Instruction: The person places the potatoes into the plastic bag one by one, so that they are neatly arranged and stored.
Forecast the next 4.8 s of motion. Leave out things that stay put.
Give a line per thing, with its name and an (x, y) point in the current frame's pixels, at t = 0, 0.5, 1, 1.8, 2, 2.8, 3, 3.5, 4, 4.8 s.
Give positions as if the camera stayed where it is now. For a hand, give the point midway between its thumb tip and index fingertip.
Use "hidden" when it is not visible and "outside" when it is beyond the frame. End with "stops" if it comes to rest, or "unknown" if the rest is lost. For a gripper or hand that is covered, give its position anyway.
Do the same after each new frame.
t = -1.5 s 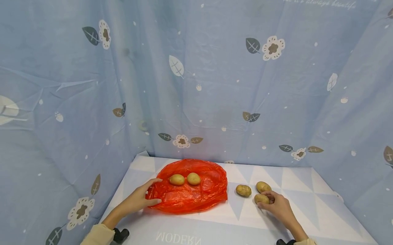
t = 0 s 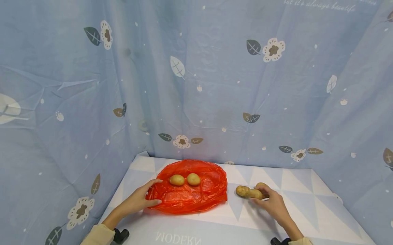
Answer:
small yellow potato: (255, 195) (249, 192) (242, 189) (228, 186) (225, 186) (208, 185) (204, 185) (193, 186) (185, 188) (180, 188)
right hand: (252, 194) (246, 192) (239, 190) (225, 187) (222, 187) (205, 186) (199, 186) (189, 187) (180, 189) (175, 189)

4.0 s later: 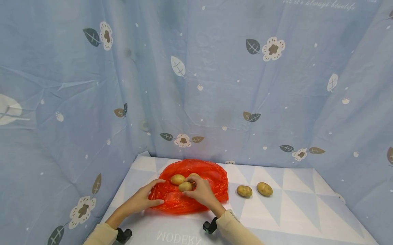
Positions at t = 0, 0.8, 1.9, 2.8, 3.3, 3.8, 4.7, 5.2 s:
small yellow potato: (185, 187) (180, 188) (177, 190) stops
right hand: (181, 188) (176, 189) (178, 187) (214, 179) (235, 180) (255, 182) (265, 189) (262, 188)

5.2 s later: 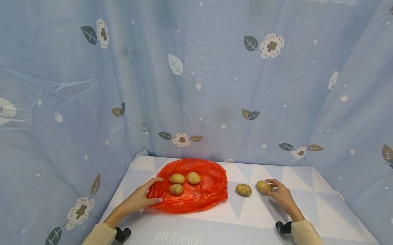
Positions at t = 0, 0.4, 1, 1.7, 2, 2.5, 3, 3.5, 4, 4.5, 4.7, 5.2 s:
plump yellow potato: (264, 187) (264, 186) (264, 186) (265, 183) (263, 182) (257, 180) (251, 180) (246, 180) (240, 180) (235, 179) (232, 179) (224, 179)
right hand: (263, 186) (260, 185) (262, 187) (262, 184) (260, 183) (253, 181) (247, 181) (242, 181) (236, 181) (230, 180) (228, 181) (219, 181)

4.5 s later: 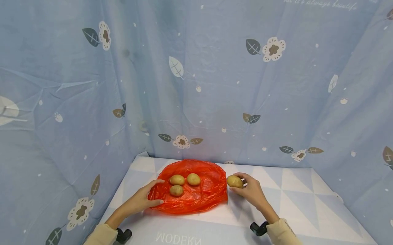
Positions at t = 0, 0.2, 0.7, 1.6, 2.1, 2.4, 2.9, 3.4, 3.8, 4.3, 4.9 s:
plump yellow potato: (235, 182) (232, 182) (223, 182) (211, 182) (201, 185) (194, 187) (187, 191) (181, 195) (178, 197) (175, 201) (175, 200)
right hand: (230, 182) (228, 183) (219, 182) (205, 183) (196, 185) (190, 188) (181, 192) (176, 197) (171, 198) stops

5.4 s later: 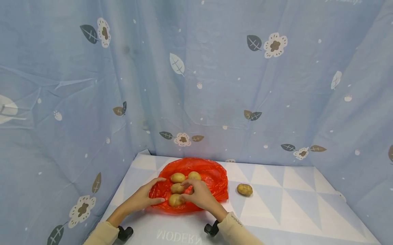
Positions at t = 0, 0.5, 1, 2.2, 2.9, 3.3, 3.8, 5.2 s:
right hand: (178, 192) (198, 186) (213, 184) (241, 186) (243, 191) (240, 190) (241, 190) (239, 185)

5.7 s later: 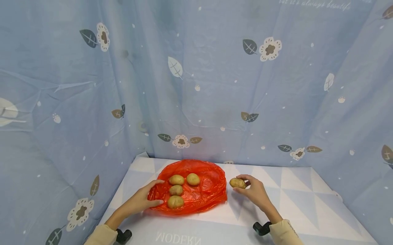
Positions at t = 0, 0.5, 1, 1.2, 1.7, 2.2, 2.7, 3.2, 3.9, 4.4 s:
mottled oblong potato: (238, 183) (233, 182) (224, 182) (221, 182) (213, 182) (207, 184) (201, 185) (196, 186) (192, 188) (192, 189)
right hand: (234, 184) (228, 183) (220, 183) (217, 183) (208, 183) (201, 185) (196, 186) (191, 186) (187, 189) (188, 190)

